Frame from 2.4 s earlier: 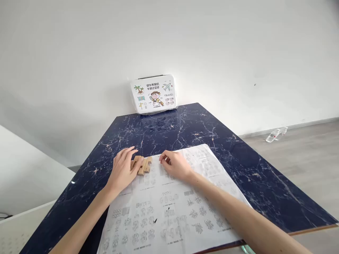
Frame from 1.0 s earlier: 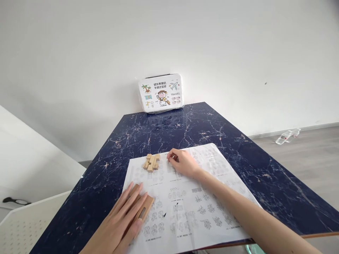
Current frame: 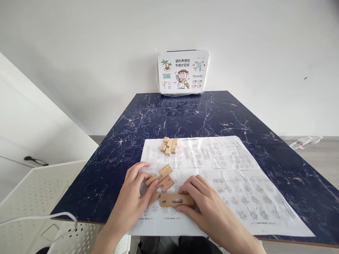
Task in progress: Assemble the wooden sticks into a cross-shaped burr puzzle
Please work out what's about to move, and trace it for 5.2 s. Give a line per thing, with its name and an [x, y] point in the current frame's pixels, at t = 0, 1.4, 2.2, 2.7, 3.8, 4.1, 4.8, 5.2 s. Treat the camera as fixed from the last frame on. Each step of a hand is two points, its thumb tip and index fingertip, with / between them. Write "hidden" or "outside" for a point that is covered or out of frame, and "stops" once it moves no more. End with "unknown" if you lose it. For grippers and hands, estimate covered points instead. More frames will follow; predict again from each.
notched wooden stick marked 3: [159, 175] [153, 181] [153, 182] [151, 183] [148, 189] [148, 189] [157, 186] [156, 189]
slotted wooden stick marked 2: [177, 200] [176, 174] [170, 178] [168, 180] [167, 184] [167, 184] [158, 186] [162, 183]
left hand: [155, 181]/[152, 182] [147, 182]/[147, 191] [147, 183]/[147, 192] [147, 183]/[147, 191] [148, 186]/[147, 197] [149, 186]/[147, 198] [157, 192]/[156, 197] [157, 193]/[160, 195]
right hand: [178, 203]/[180, 201] [179, 182]/[171, 176] [172, 193]/[169, 167] [168, 197]/[167, 171] [171, 200]/[166, 176] [171, 199]/[166, 176] [166, 202]/[157, 180] [172, 201]/[163, 178]

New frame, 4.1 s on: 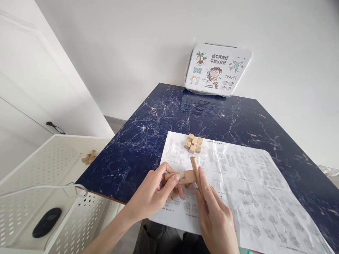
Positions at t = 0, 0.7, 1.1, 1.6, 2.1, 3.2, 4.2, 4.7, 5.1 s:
notched wooden stick marked 3: [180, 178] [189, 178] [187, 180] [187, 178] [188, 178] [173, 161] [182, 181] stops
slotted wooden stick marked 2: [198, 178] [188, 177] [191, 175] [189, 174] [189, 174] [176, 158] [187, 186] [189, 193] [187, 191]
notched wooden stick marked 1: [175, 191] hidden hidden hidden hidden [178, 189] [203, 186] [204, 188] [200, 186]
left hand: [183, 175]/[176, 187] [190, 183]/[186, 187] [190, 184]/[190, 187] [190, 182]/[191, 186] [190, 182]/[191, 186] [172, 163]/[170, 162] [184, 176]/[179, 188] [189, 181]/[178, 194] [188, 180]/[180, 193]
right hand: [198, 194]/[200, 169] [194, 195]/[192, 172] [199, 195]/[196, 171] [200, 195]/[194, 171] [199, 196]/[193, 172] [172, 200]/[185, 169] [201, 198]/[209, 169] [205, 200]/[209, 170] [199, 199]/[204, 171]

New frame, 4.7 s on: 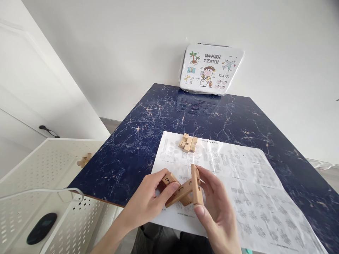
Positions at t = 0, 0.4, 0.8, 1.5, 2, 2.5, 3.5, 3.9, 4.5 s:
notched wooden stick marked 3: [175, 186] [175, 184] [178, 181] [183, 181] [182, 180] [246, 156] [246, 142] [242, 140] [242, 140]
slotted wooden stick marked 2: [181, 193] [179, 191] [189, 183] [193, 185] [195, 183] [252, 155] [248, 142] [240, 136] [240, 136]
notched wooden stick marked 1: [197, 187] [193, 186] [183, 193] [185, 193] [188, 190] [246, 159] [247, 145] [238, 145] [238, 145]
left hand: [180, 181]/[171, 194] [179, 180]/[172, 193] [178, 181]/[175, 187] [178, 183]/[187, 166] [177, 181]/[182, 163] [178, 183]/[183, 171] [179, 179]/[181, 172] stops
right hand: [196, 199]/[201, 170] [190, 199]/[196, 171] [177, 207]/[188, 172] [177, 202]/[193, 174] [182, 200]/[194, 174] [237, 166]/[253, 151] [254, 149]/[257, 148] [231, 159]/[241, 170] [231, 158]/[240, 169]

